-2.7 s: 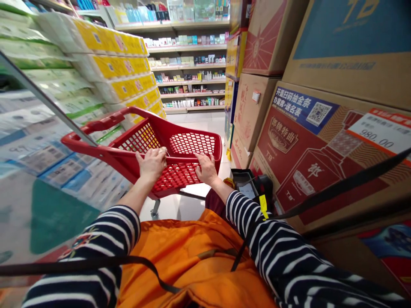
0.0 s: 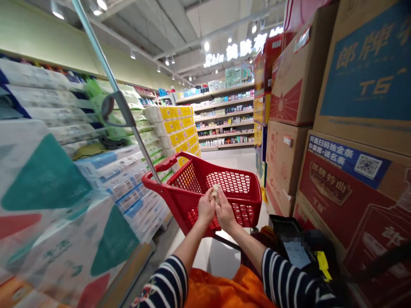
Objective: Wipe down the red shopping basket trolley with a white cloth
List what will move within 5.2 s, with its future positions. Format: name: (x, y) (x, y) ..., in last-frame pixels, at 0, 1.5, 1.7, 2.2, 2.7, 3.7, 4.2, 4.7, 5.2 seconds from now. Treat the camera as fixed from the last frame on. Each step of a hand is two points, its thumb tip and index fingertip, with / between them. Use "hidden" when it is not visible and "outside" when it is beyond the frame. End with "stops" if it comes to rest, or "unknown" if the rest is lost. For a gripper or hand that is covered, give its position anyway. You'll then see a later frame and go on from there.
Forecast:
white cloth: (215, 192) (241, 184) (244, 192) (251, 197) (240, 185) (226, 192) (244, 189) (212, 189) (161, 168)
left hand: (211, 195)/(212, 187) (201, 203)/(200, 188) (202, 204)/(201, 189) (201, 203)/(201, 188) (202, 203)/(200, 188) (195, 204)/(196, 189) (188, 203)/(190, 187) (181, 203)/(182, 185) (168, 197)/(161, 182)
right hand: (218, 201)/(217, 188) (241, 190)/(236, 187) (241, 197)/(237, 190) (249, 200)/(246, 193) (244, 192)/(239, 183) (229, 197)/(224, 188) (248, 195)/(240, 186) (217, 193)/(212, 186) (170, 169)/(161, 164)

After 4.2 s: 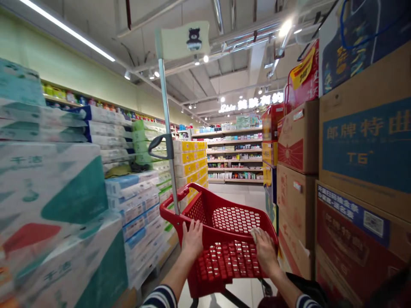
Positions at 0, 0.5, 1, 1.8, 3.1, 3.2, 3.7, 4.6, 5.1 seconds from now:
red shopping basket trolley: (220, 233) (222, 233) (225, 234) (225, 230) (218, 227) (217, 226) stops
white cloth: (255, 233) (222, 227) (181, 197) (178, 238) (218, 221) (232, 225) (222, 228) (245, 231) (220, 226)
left hand: (198, 240)/(201, 222) (191, 238)/(193, 218) (180, 229)/(176, 211) (175, 263)/(173, 240) (201, 231)/(203, 216) (200, 232)/(201, 217) (197, 238)/(202, 221) (196, 239)/(201, 222) (207, 242)/(210, 223)
right hand: (260, 241)/(251, 229) (227, 232)/(222, 224) (188, 200)/(182, 193) (181, 246)/(176, 243) (221, 227)/(218, 220) (234, 230)/(231, 223) (224, 232)/(221, 226) (246, 231)/(243, 229) (222, 231)/(221, 225)

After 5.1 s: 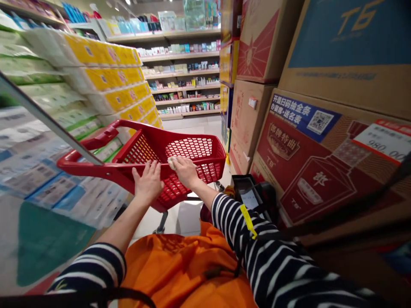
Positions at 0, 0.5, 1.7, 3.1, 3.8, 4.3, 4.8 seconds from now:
red shopping basket trolley: (166, 163) (164, 160) (163, 165) (156, 162) (169, 160) (161, 159) (162, 158)
white cloth: (172, 162) (175, 162) (63, 144) (82, 160) (172, 159) (205, 153) (196, 151)
left hand: (160, 180)/(160, 163) (169, 178)/(168, 162) (112, 181)/(109, 164) (109, 188)/(90, 172) (136, 161)/(134, 157) (134, 159)/(127, 162) (141, 160)/(134, 163)
right hand: (176, 166)/(173, 161) (176, 163)/(176, 159) (71, 155)/(56, 157) (100, 164)/(77, 159) (177, 163)/(170, 158) (204, 153)/(200, 151) (198, 153)/(194, 148)

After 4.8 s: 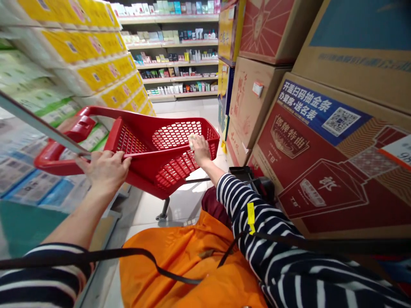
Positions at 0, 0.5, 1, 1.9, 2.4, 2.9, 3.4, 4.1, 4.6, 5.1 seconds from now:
red shopping basket trolley: (154, 151) (159, 148) (162, 144) (155, 149) (143, 152) (126, 148) (139, 148) (153, 141) stops
white cloth: (193, 142) (170, 143) (137, 147) (124, 155) (158, 139) (132, 145) (123, 136) (138, 124) (97, 138) (100, 138)
left hand: (131, 156)/(123, 158) (133, 156)/(128, 146) (104, 158)/(93, 157) (101, 165)/(101, 169) (134, 169)/(121, 146) (140, 165)/(127, 139) (121, 171)/(113, 143) (144, 127)/(150, 128) (107, 142)/(107, 135) (108, 142)/(107, 134)
right hand: (195, 145)/(190, 139) (176, 148)/(168, 142) (146, 152)/(139, 145) (132, 161)/(114, 152) (159, 143)/(151, 131) (142, 147)/(132, 146) (131, 146)/(118, 138) (148, 146)/(143, 119) (163, 140)/(159, 128) (162, 143)/(157, 129)

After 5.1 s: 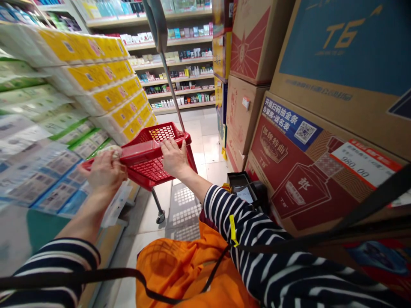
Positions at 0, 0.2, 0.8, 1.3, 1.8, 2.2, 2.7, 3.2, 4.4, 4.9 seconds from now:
red shopping basket trolley: (157, 154) (156, 155) (153, 154) (154, 155) (172, 153) (178, 151) (172, 147) (164, 151) (175, 164) (175, 163)
white cloth: (114, 153) (128, 146) (134, 144) (118, 155) (144, 153) (164, 157) (181, 142) (187, 147) (153, 173) (147, 173)
left hand: (120, 156)/(120, 150) (138, 154)/(138, 146) (141, 155)/(145, 146) (118, 159)/(122, 152) (143, 157)/(145, 150) (161, 151)/(165, 146) (178, 148)/(181, 143) (182, 148)/(188, 144) (152, 181)/(154, 171) (148, 183)/(149, 173)
right hand: (165, 155)/(160, 143) (164, 156)/(160, 144) (169, 157)/(163, 143) (178, 156)/(169, 143) (190, 138)/(187, 134) (202, 130)/(202, 125) (203, 130)/(206, 131) (196, 143)/(192, 142) (195, 161)/(189, 155) (178, 173)/(171, 164)

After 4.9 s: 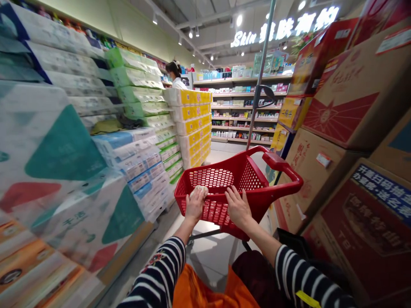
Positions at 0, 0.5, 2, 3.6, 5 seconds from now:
red shopping basket trolley: (228, 192) (225, 193) (226, 189) (178, 191) (178, 191)
white cloth: (201, 191) (204, 190) (242, 183) (168, 221) (181, 195)
left hand: (199, 200)/(203, 192) (204, 199)/(206, 190) (242, 195)/(245, 183) (131, 231)/(139, 218) (175, 230)/(176, 227)
right hand: (230, 204)/(226, 192) (235, 201)/(231, 190) (272, 188)/(267, 176) (166, 223)/(163, 218) (189, 208)/(182, 205)

